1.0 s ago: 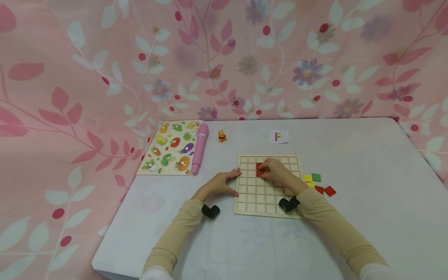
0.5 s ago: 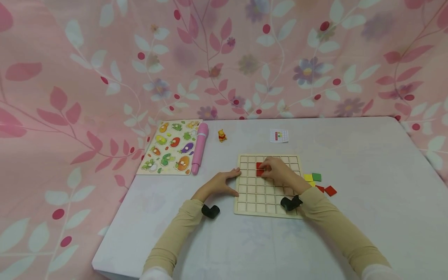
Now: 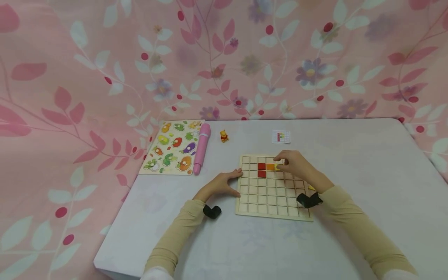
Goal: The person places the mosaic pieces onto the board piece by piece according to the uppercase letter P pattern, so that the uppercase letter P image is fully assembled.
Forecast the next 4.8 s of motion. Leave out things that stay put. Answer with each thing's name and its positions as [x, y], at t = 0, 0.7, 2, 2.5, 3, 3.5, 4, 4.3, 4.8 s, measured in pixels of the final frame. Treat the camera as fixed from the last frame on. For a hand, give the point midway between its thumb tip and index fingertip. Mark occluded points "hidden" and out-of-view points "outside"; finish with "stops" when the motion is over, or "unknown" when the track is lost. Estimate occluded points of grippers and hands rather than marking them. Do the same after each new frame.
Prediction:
red square tile: [322, 191] [322, 191] [322, 191] [321, 192] [321, 190] [324, 182] [322, 172] [316, 167] [305, 164]
right hand: [274, 165] [309, 160] [318, 188] [319, 194] [321, 192] [323, 183] [320, 174] [314, 170] [303, 167]

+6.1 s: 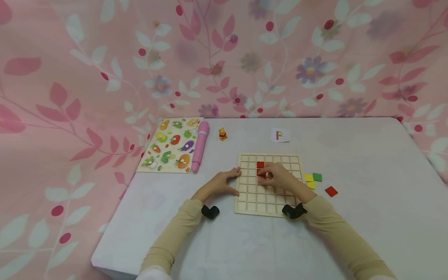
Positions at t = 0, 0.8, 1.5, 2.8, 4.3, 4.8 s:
red square tile: hidden hidden hidden [315, 199] [265, 187] [261, 189]
right hand: [258, 180] [258, 182] [267, 175] [313, 202] [261, 188] [256, 191]

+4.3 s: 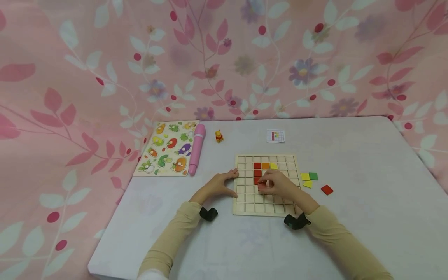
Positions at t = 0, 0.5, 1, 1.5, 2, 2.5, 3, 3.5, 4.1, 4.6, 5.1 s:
red square tile: [327, 190] [327, 190] [327, 190] [327, 190] [327, 190] [327, 190] [327, 190] [327, 190] [327, 190] [311, 182] [286, 182]
right hand: [257, 188] [253, 191] [254, 191] [254, 191] [259, 184] [292, 171] [322, 176] [325, 183] [326, 191] [310, 185] [283, 185]

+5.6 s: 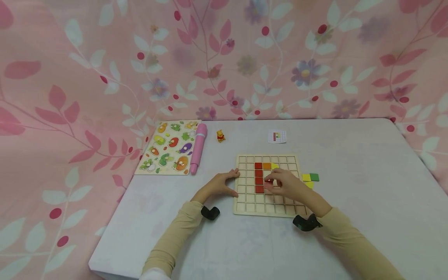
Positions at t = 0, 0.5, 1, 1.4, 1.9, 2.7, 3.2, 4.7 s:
red square tile: [269, 185] [263, 197] stops
green square tile: [314, 177] [314, 177] [314, 177] [314, 177] [314, 177] [314, 177] [314, 176] [275, 176]
right hand: [264, 187] [258, 198] [257, 201] [257, 203] [257, 200] [310, 173] [316, 176] [273, 178]

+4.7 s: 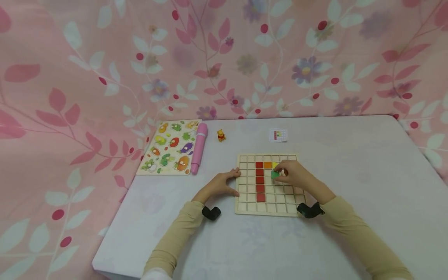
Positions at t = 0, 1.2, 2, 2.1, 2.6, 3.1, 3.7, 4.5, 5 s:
right hand: [273, 178] [267, 183] [296, 166] [303, 164] [311, 176] [310, 184] stops

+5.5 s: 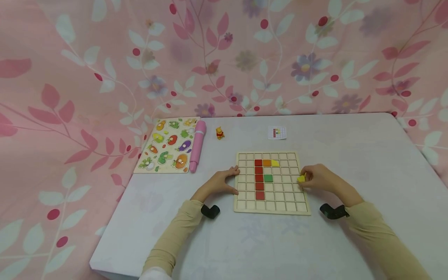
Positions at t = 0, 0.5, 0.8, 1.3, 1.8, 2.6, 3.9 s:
yellow quarter-circle tile: [301, 179] [284, 176] [281, 176] [280, 178] stops
yellow square tile: hidden hidden hidden hidden hidden [306, 172] [276, 170]
right hand: [299, 182] [283, 181] [279, 181] [280, 180] [280, 176] [305, 174] [274, 171]

